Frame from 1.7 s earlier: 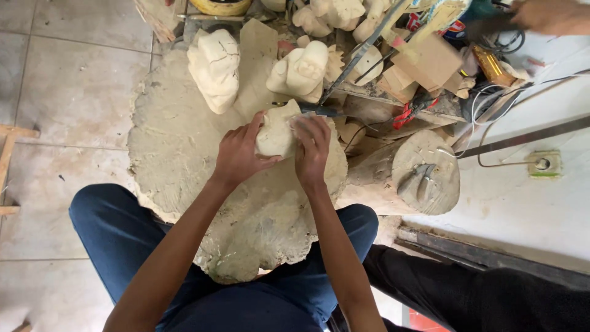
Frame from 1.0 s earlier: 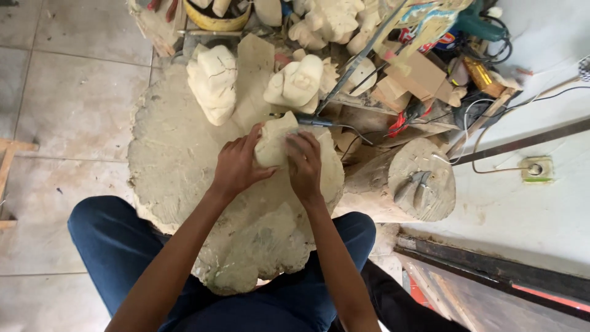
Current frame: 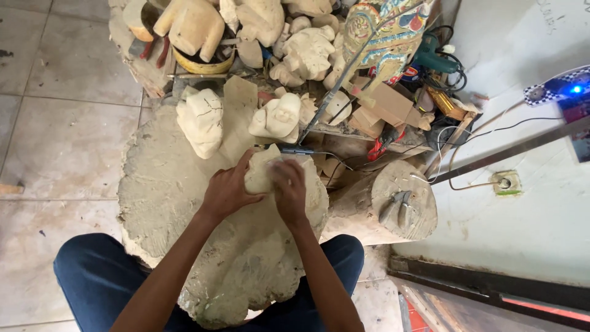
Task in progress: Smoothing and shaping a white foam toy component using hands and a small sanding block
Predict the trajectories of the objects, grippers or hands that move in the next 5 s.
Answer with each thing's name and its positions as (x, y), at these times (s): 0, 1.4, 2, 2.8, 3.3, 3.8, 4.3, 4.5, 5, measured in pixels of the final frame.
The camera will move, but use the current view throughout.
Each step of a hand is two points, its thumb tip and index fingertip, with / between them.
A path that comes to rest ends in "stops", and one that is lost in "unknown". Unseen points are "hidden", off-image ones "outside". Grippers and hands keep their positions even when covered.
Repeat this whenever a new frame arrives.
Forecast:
small gray sanding block: (277, 168) (279, 172) (282, 174) (285, 157) (285, 172) (291, 170) (280, 168) (285, 166) (294, 166)
right hand: (274, 175)/(270, 173) (273, 177)/(269, 174) (279, 179)/(276, 179) (282, 165)/(275, 158) (281, 178)/(278, 172) (284, 176)/(282, 169) (274, 176)/(269, 171) (280, 175)/(277, 170) (295, 168)/(291, 159)

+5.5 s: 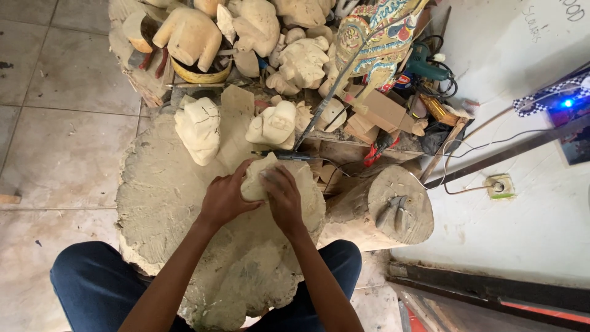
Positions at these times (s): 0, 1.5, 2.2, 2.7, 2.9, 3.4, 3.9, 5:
small gray sanding block: (267, 173) (269, 174) (275, 178) (304, 169) (299, 169) (283, 170) (273, 175) (282, 174)
left hand: (263, 202)/(251, 159) (263, 204)/(251, 159) (254, 179)/(254, 157) (262, 199)/(247, 156) (263, 201)/(247, 164) (267, 199)/(252, 158) (267, 199)/(252, 164) (267, 195)/(248, 163)
right hand: (264, 185)/(260, 178) (266, 183)/(260, 176) (270, 186)/(264, 178) (300, 175)/(296, 166) (299, 173)/(293, 164) (282, 174)/(279, 165) (267, 184)/(261, 176) (273, 178)/(271, 171)

